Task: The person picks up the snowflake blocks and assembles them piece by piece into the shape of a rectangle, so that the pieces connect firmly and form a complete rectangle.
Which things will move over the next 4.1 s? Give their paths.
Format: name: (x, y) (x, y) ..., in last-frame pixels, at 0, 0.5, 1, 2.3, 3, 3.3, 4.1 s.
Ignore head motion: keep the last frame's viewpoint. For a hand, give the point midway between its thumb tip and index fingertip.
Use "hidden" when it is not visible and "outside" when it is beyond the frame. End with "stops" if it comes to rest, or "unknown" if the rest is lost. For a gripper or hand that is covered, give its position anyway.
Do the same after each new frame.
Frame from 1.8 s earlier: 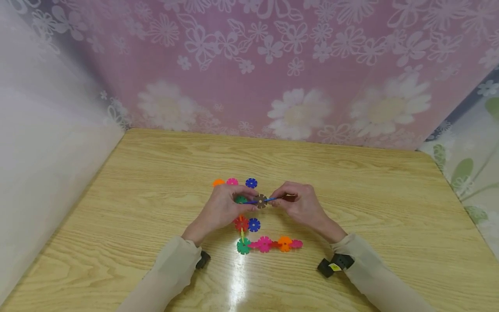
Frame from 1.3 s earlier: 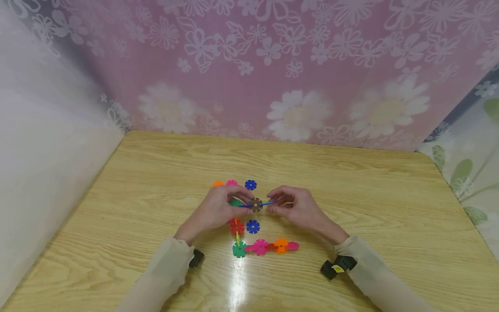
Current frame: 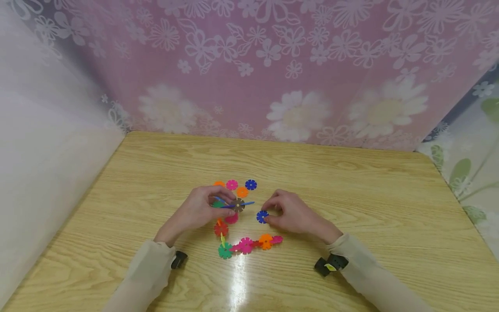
multicolored snowflake block assembly: (221, 229) (227, 223) (232, 221) stops
blue snowflake block: (263, 217) (272, 215) (278, 213) (282, 200) (279, 202) (280, 200) (274, 201)
left hand: (243, 207) (250, 203) (256, 202) (258, 202) (260, 202) (260, 201) (265, 204)
right hand: (272, 216) (280, 215) (286, 213) (292, 199) (289, 199) (288, 198) (285, 199)

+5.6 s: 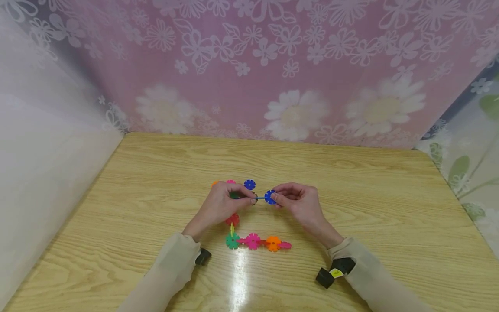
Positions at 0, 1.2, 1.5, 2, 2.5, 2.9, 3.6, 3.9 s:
multicolored snowflake block assembly: (232, 220) (229, 224) (228, 225) (226, 227) stops
blue snowflake block: (271, 198) (266, 204) (264, 203) (261, 203) (258, 204) (257, 206) (256, 205) (260, 203)
blue snowflake block: (249, 185) (249, 185) (249, 185) (249, 185) (250, 185) (249, 185) (263, 182) (272, 184)
left hand: (263, 201) (259, 207) (256, 207) (253, 207) (251, 208) (249, 210) (249, 209) (253, 207)
right hand: (281, 193) (281, 189) (276, 183) (263, 183) (259, 186) (258, 185) (272, 185) (281, 187)

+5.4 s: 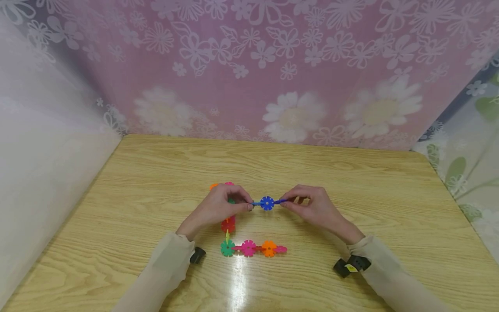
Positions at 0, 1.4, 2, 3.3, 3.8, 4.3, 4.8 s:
multicolored snowflake block assembly: (228, 225) (229, 225) (225, 229) (165, 214) (164, 217) (188, 219) (203, 221)
blue snowflake block: (267, 204) (268, 203) (262, 207) (198, 181) (197, 184) (223, 191) (238, 192)
blue snowflake block: (281, 201) (280, 200) (273, 205) (208, 176) (207, 180) (233, 188) (248, 189)
orange snowflake block: (240, 193) (240, 193) (240, 193) (238, 194) (242, 192) (252, 184) (259, 184)
left hand: (259, 207) (261, 206) (254, 209) (191, 188) (189, 191) (216, 197) (231, 198)
right hand: (289, 204) (287, 203) (282, 206) (246, 192) (249, 194) (261, 182) (269, 182)

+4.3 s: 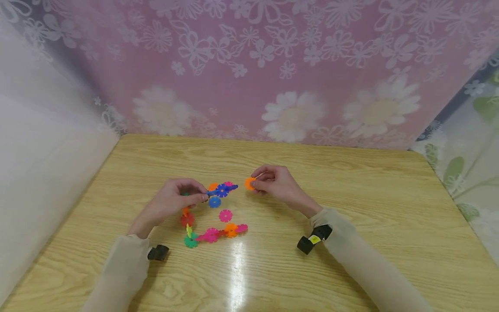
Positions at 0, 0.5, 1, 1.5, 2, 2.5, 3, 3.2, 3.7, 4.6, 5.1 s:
multicolored snowflake block assembly: (187, 219) (202, 221) (203, 222) (204, 222) (204, 221) (208, 233) (210, 235) (211, 235) (211, 236) (216, 237) (229, 244)
blue snowflake block: (221, 191) (237, 192) (238, 192) (239, 193) (237, 191) (236, 195) (236, 194) (236, 195) (237, 194) (234, 192) (240, 197)
blue snowflake block: (232, 187) (247, 188) stops
orange snowflake block: (251, 184) (258, 184) (259, 185) (258, 186) (256, 186) (256, 188) (257, 192) (256, 192) (254, 193) (253, 188) (256, 184)
left hand: (214, 196) (229, 198) (231, 198) (233, 197) (245, 192) (247, 195) (248, 193) (248, 192) (249, 193) (247, 190) (250, 194)
right hand: (260, 182) (268, 182) (270, 183) (268, 185) (267, 185) (266, 187) (268, 190) (267, 190) (265, 191) (264, 186) (268, 181)

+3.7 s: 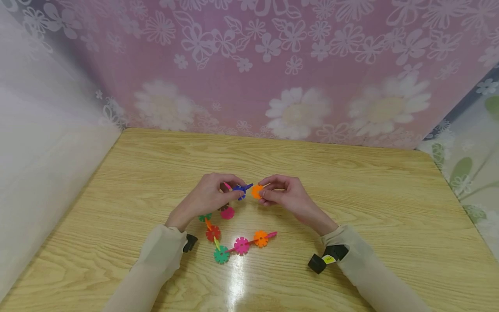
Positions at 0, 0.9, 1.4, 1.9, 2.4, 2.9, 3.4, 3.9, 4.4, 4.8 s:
multicolored snowflake block assembly: (214, 234) (218, 235) (232, 243) (233, 244) (234, 242) (234, 242) (233, 242) (232, 241) (231, 241) (227, 238)
orange snowflake block: (258, 192) (256, 187) (259, 183) stops
right hand: (269, 189) (268, 184) (271, 180) (271, 178) (272, 180) (272, 180) (271, 179) stops

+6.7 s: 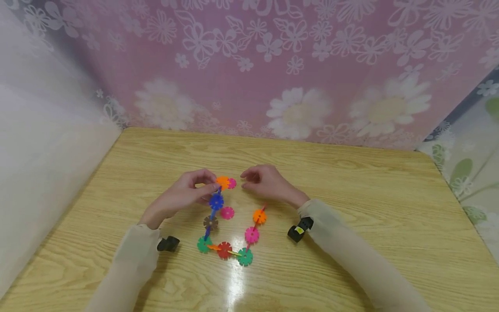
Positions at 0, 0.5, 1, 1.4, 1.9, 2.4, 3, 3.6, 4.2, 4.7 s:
multicolored snowflake block assembly: (224, 250) (223, 249) (223, 250) (229, 249) (247, 246) stops
blue snowflake block: (216, 201) (214, 200) (214, 201) (221, 201) (233, 203) stops
blue snowflake block: (219, 190) (217, 189) (216, 190) (222, 189) (234, 191) stops
orange snowflake block: (223, 183) (219, 182) (218, 182) (224, 182) (235, 183) stops
pink snowflake block: (232, 183) (231, 184) (236, 182) (246, 179) (251, 183) (249, 184) (246, 183) stops
left hand: (227, 186) (222, 185) (222, 185) (229, 185) (240, 184) (240, 184) (240, 182) (238, 183) stops
right hand: (249, 182) (238, 185) (245, 183) (256, 181) (261, 185) (258, 186) (257, 185) (257, 185) (254, 184) (252, 186)

